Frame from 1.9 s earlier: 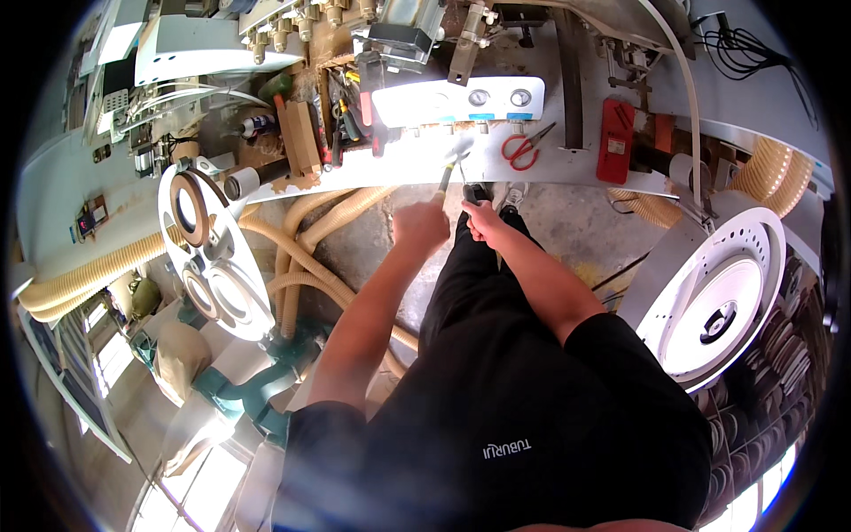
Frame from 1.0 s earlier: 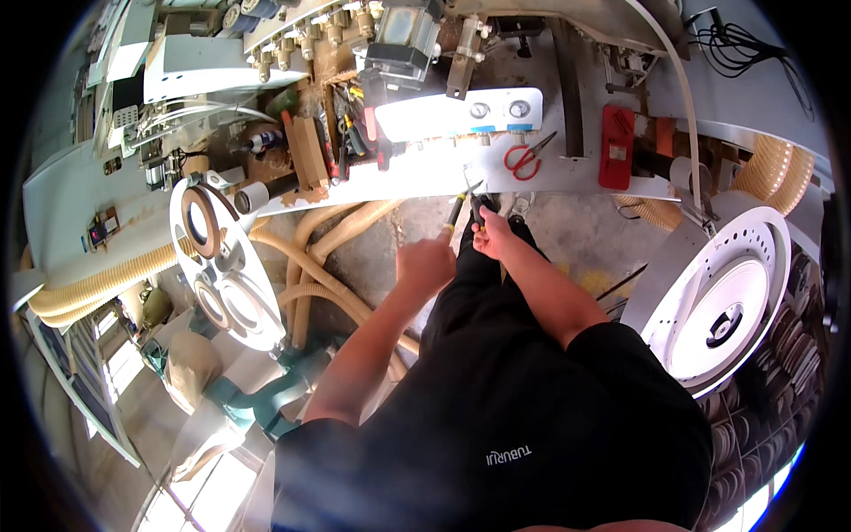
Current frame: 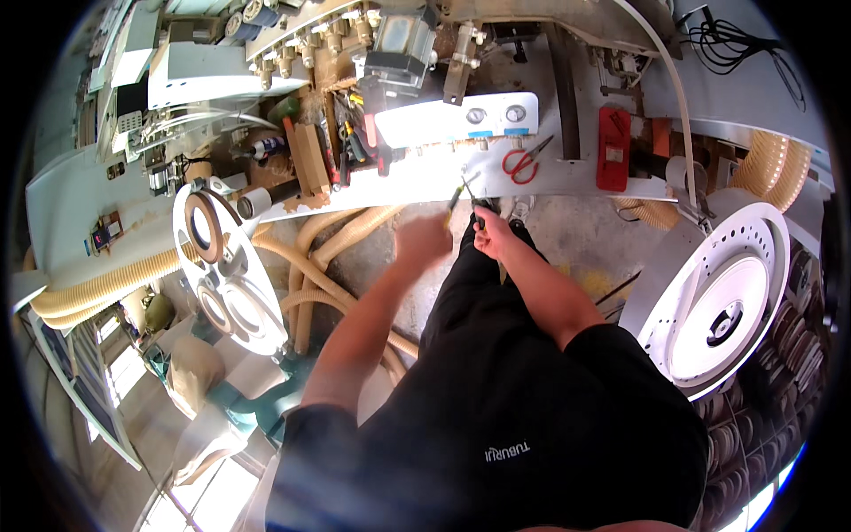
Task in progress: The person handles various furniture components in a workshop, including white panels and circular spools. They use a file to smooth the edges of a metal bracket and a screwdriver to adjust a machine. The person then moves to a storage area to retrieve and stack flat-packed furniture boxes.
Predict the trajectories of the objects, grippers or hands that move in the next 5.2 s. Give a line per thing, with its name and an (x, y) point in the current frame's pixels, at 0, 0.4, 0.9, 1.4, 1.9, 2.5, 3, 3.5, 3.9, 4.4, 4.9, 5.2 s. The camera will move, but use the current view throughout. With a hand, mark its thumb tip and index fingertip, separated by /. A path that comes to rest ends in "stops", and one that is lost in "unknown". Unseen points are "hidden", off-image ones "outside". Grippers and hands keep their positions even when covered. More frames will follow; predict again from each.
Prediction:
hammer with yellow and black handle: (455, 198) (454, 209) (458, 213) (455, 190) (455, 193) (453, 189) (451, 195) (453, 186) (448, 196) (426, 227) (416, 283) (427, 290)
black-handled screwdriver: (475, 205) (473, 206) (475, 208) (473, 204) (473, 206) (478, 201) (477, 202) (481, 201) (502, 221) (523, 215) (484, 201) (475, 200)
left hand: (442, 230)/(444, 221) (441, 245)/(441, 232) (448, 252)/(450, 234) (448, 233)/(449, 214) (449, 229)/(448, 217) (447, 219)/(448, 204) (441, 217)/(444, 203) (447, 217)/(450, 202) (433, 228)/(437, 209) (406, 261)/(415, 243) (395, 332)/(399, 316) (409, 339)/(410, 323)
right hand: (479, 203)/(479, 216) (479, 208)/(474, 219) (486, 208)/(477, 222) (479, 207)/(470, 220) (479, 205)/(474, 219) (487, 203)/(477, 215) (487, 197)/(478, 211) (489, 201)/(482, 215) (507, 229)/(512, 239) (527, 227)/(531, 235) (484, 220)/(488, 212) (471, 218)/(471, 215)

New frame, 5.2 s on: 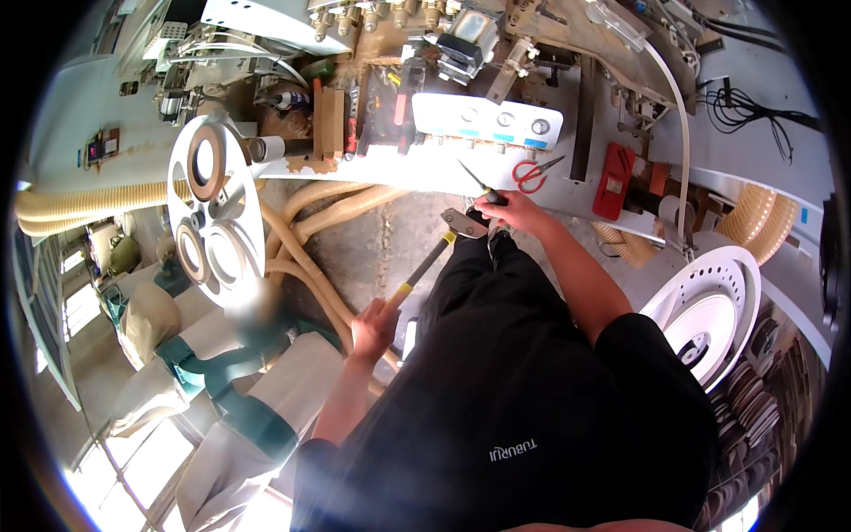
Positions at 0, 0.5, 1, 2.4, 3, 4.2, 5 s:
hammer with yellow and black handle: (424, 266) (351, 202) (358, 100) (358, 100) hidden hidden hidden
black-handled screwdriver: (488, 192) (502, 193) (458, 190) hidden hidden hidden hidden
left hand: (396, 312)/(402, 295) (359, 235)/(346, 225) (419, 188)/(415, 180) (469, 281)/(474, 269) (544, 396)/(545, 377) (682, 397)/(683, 390) (751, 349)/(749, 348)
right hand: (482, 206)/(480, 205) (501, 205)/(509, 218) (455, 205)/(463, 210) (506, 369)/(494, 373) (522, 404)/(520, 400) (641, 430)/(631, 426) (712, 421)/(710, 420)

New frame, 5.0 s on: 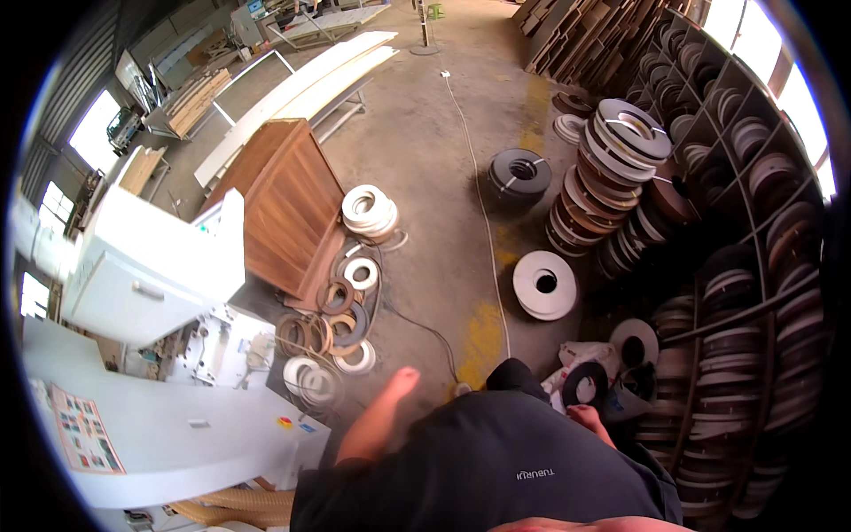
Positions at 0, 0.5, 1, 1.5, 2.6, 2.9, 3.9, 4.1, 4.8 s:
left hand: (418, 374)/(417, 378) (417, 295)/(417, 295) (395, 240)/(396, 243) (362, 122)/(362, 126) (270, 125)/(276, 127) (266, 123)/(274, 124) (222, 170)/(226, 173) (198, 193)/(201, 196) (178, 279)/(183, 280)
right hand: (568, 407)/(565, 411) (538, 272)/(538, 276) (494, 150)/(491, 152) (439, 115)/(440, 118) (300, 102)/(300, 104) (266, 130)/(269, 131) (221, 182)/(223, 183) (206, 197)/(209, 197) (180, 246)/(183, 246)

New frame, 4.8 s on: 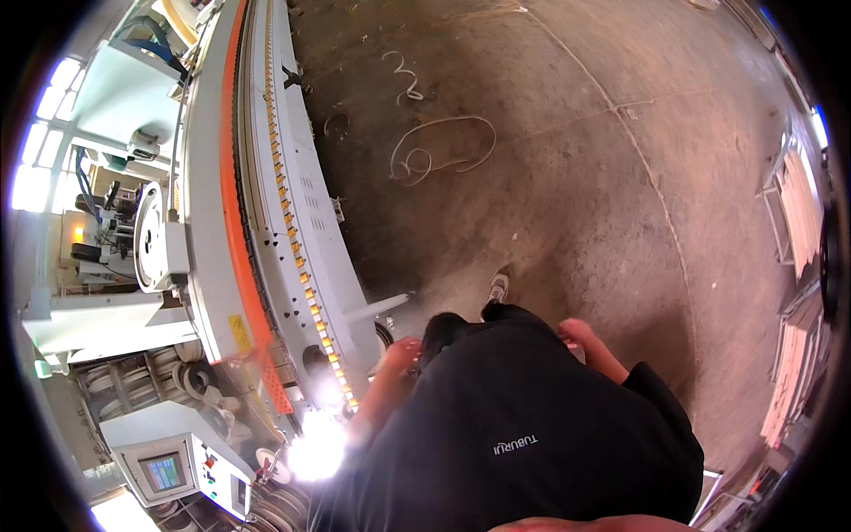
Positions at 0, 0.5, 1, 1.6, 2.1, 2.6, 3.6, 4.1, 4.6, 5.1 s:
left hand: (422, 342)/(422, 343) (404, 255)/(407, 262) (385, 82)/(388, 87) (380, 98)/(383, 103) (326, 7)/(328, 8) outside outside outside outside outside
right hand: (564, 325)/(561, 328) (549, 171)/(549, 177) (518, 102)/(518, 108) (468, 5)/(469, 10) outside outside outside outside outside outside

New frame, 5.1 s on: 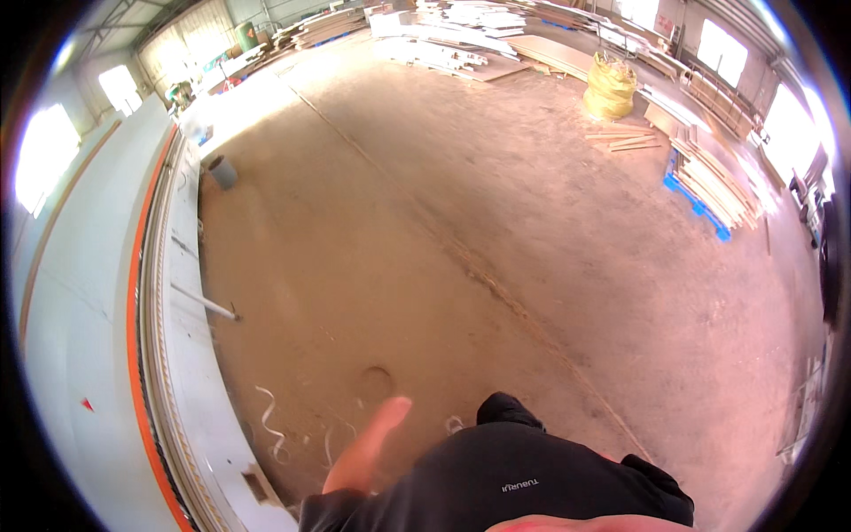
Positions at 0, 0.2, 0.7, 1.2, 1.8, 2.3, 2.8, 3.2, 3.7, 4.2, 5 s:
left hand: (407, 408)/(404, 410) (397, 321)/(395, 325) (360, 266)/(360, 272) (343, 179)/(344, 182) (328, 126)/(329, 129) (326, 103)/(327, 105) (330, 68)/(331, 69) (327, 69)/(327, 71) (324, 53)/(323, 55) (325, 50)/(325, 53) (324, 31)/(324, 33)
right hand: (556, 417)/(551, 417) (528, 359)/(523, 359) (477, 214)/(475, 217) (428, 142)/(431, 145) (398, 96)/(400, 99) (383, 75)/(385, 78) (373, 65)/(374, 67) (374, 46)/(375, 46) (363, 50)/(363, 50) (359, 40)/(360, 41) (350, 32)/(349, 33)

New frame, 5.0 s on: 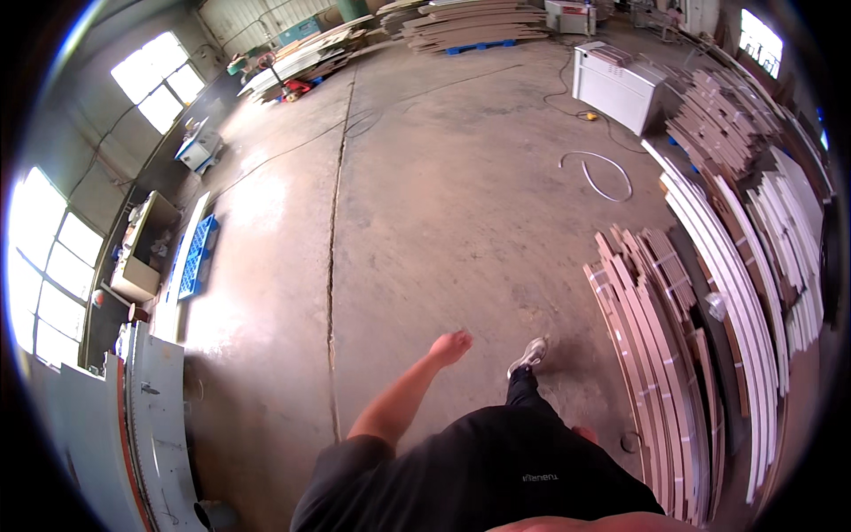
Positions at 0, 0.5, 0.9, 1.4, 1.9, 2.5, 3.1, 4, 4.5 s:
strapped bundle of brown panels: (610, 55) (610, 55) (610, 55) (610, 55) (610, 55) (610, 55) (610, 55) (628, 65) (631, 62)
left hand: (470, 341)/(468, 341) (466, 319)/(464, 323) (488, 221)/(485, 224) (539, 112)/(541, 115) (559, 122)/(557, 124) (611, 77)/(611, 80) (604, 61)/(602, 68) (623, 72)/(622, 78) (609, 70)/(610, 78)
right hand: (571, 434)/(568, 433) (612, 257)/(612, 263) (608, 226)/(606, 230) (613, 184)/(611, 187) (651, 137)/(649, 141) (650, 117)/(650, 120) (684, 107)/(683, 109) (675, 88)/(676, 90) (647, 62)/(652, 66)

